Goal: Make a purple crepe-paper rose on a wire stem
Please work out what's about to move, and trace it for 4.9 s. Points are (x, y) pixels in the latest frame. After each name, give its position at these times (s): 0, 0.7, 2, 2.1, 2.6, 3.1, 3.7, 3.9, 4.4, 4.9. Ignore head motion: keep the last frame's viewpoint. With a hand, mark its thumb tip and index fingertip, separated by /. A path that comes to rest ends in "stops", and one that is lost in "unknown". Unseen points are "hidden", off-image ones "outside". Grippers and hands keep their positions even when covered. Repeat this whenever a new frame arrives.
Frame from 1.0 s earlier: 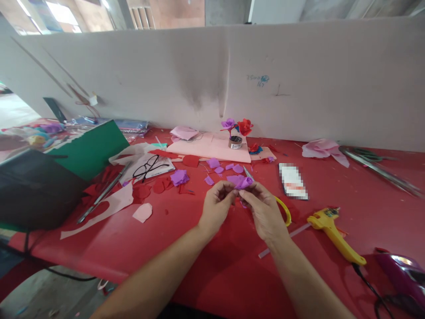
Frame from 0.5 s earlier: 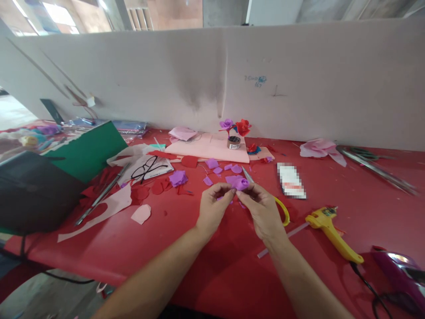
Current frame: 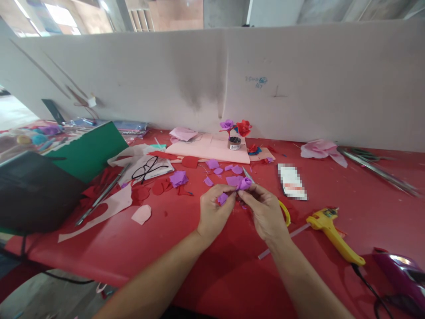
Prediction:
purple crepe-paper rosebud on wire stem: (244, 184) (247, 187) (238, 188) (237, 187) (233, 183) (235, 177) (220, 169) (225, 171) (233, 175) (231, 174)
left hand: (233, 194)/(237, 191) (236, 194)/(240, 189) (240, 192)/(241, 191) (239, 192)/(240, 192) (237, 191)/(236, 194) (235, 186)/(232, 193) (222, 178)/(221, 184) (226, 181)/(221, 182) (231, 188)/(227, 184) (227, 186)/(226, 181)
right hand: (239, 192)/(241, 189) (239, 195)/(244, 188) (239, 193)/(236, 189) (237, 194)/(236, 189) (238, 194)/(236, 186) (236, 191)/(236, 187) (242, 192)/(242, 196) (255, 192)/(252, 187) (328, 236)/(330, 229) unknown

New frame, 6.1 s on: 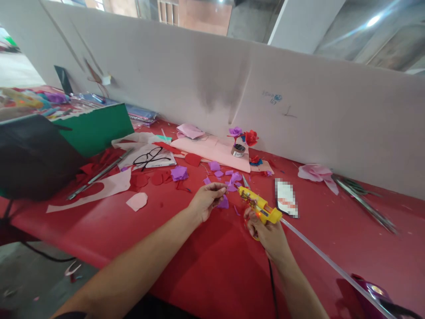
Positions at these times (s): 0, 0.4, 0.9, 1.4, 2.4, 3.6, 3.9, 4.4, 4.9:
purple crepe-paper rosebud on wire stem: (235, 179) (236, 180) (236, 181) (235, 179) (245, 190) (250, 199) (246, 207) (244, 191) (245, 194)
yellow hot glue gun: (261, 209) (261, 210) (260, 210) (278, 215) (314, 244) stops
left hand: (229, 190)/(226, 187) (230, 192)/(227, 187) (230, 192)/(227, 188) (230, 191)/(226, 187) (232, 197)/(236, 195) (241, 203)/(240, 201) stops
right hand: (249, 211)/(248, 217) (248, 212)/(246, 221) (246, 213)/(247, 225) (264, 217)/(264, 226) (239, 193)/(241, 191) (242, 204)/(244, 201) (244, 206)/(242, 202) (245, 200)/(244, 195) (242, 200)/(241, 200)

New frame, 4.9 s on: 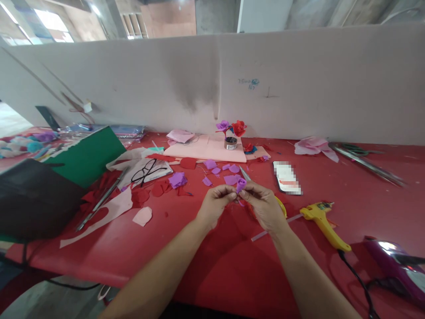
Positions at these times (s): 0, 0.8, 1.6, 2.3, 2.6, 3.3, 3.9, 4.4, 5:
purple crepe-paper rosebud on wire stem: (240, 186) (239, 185) (234, 180) (162, 166) (184, 171) (198, 174) (215, 178) (216, 183) (221, 187)
purple crepe-paper petal: (225, 198) (225, 198) (225, 198) (225, 198) (225, 198) (228, 188) (232, 191) (230, 195) (229, 199)
left hand: (240, 195)/(238, 195) (240, 194)/(237, 194) (236, 192)/(234, 193) (175, 180)/(173, 174) (187, 185)/(186, 177) unknown
right hand: (239, 192)/(238, 192) (243, 192)/(241, 186) (242, 187)/(239, 183) (235, 193)/(232, 192) (233, 196)/(230, 196) (232, 197)/(229, 195) (230, 195)/(231, 192) (231, 197)/(231, 196) (277, 206)/(275, 203)

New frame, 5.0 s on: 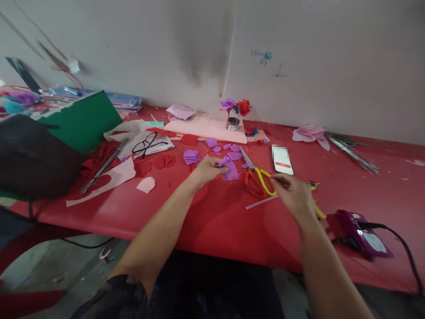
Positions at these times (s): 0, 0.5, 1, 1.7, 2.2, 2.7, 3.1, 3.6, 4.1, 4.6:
purple crepe-paper rosebud on wire stem: (224, 161) (219, 179) (215, 177) (219, 180) stops
yellow hot glue gun: (315, 200) (307, 193) (284, 200) (237, 212) (233, 210) (235, 208) (238, 208) (246, 207) (237, 208) (239, 208)
purple crepe-paper petal: (230, 173) (217, 202) stops
left hand: (230, 171)/(228, 172) (214, 198)/(215, 198) (210, 199)/(211, 198) stops
right hand: (272, 182)/(270, 179) (303, 198)/(316, 192) unknown

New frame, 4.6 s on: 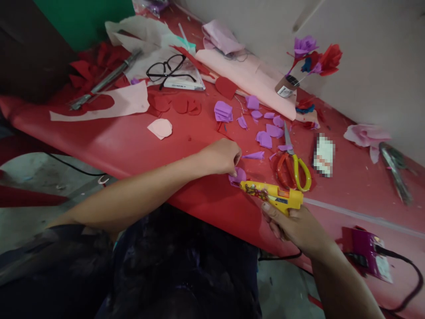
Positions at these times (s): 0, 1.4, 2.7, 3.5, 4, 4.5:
yellow hot glue gun: (276, 197) (290, 202) (292, 203) (282, 199) (286, 211) (347, 218)
right hand: (260, 203)/(276, 234) (272, 205)/(288, 237) (273, 208)/(286, 234) (265, 205)/(276, 233) (259, 208)/(271, 234) (324, 213)/(324, 215)

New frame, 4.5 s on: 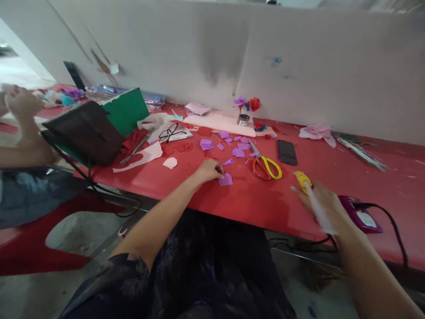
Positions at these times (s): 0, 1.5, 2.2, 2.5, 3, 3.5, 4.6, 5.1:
purple crepe-paper rosebud on wire stem: (228, 162) (236, 135) (244, 141) stops
purple crepe-paper petal: (226, 180) (253, 146) (249, 146) stops
left hand: (223, 179)/(222, 175) (236, 140)/(235, 146) (243, 147)/(238, 149) (244, 148)/(238, 148) (245, 148)/(242, 150) (244, 149)/(241, 150) stops
right hand: (292, 187)/(296, 190) (258, 141)/(254, 143) (256, 139)/(254, 142) (254, 139)/(252, 142) (254, 140)/(251, 141) (254, 140)/(251, 141) (255, 139)/(251, 141) (251, 142)/(252, 141)

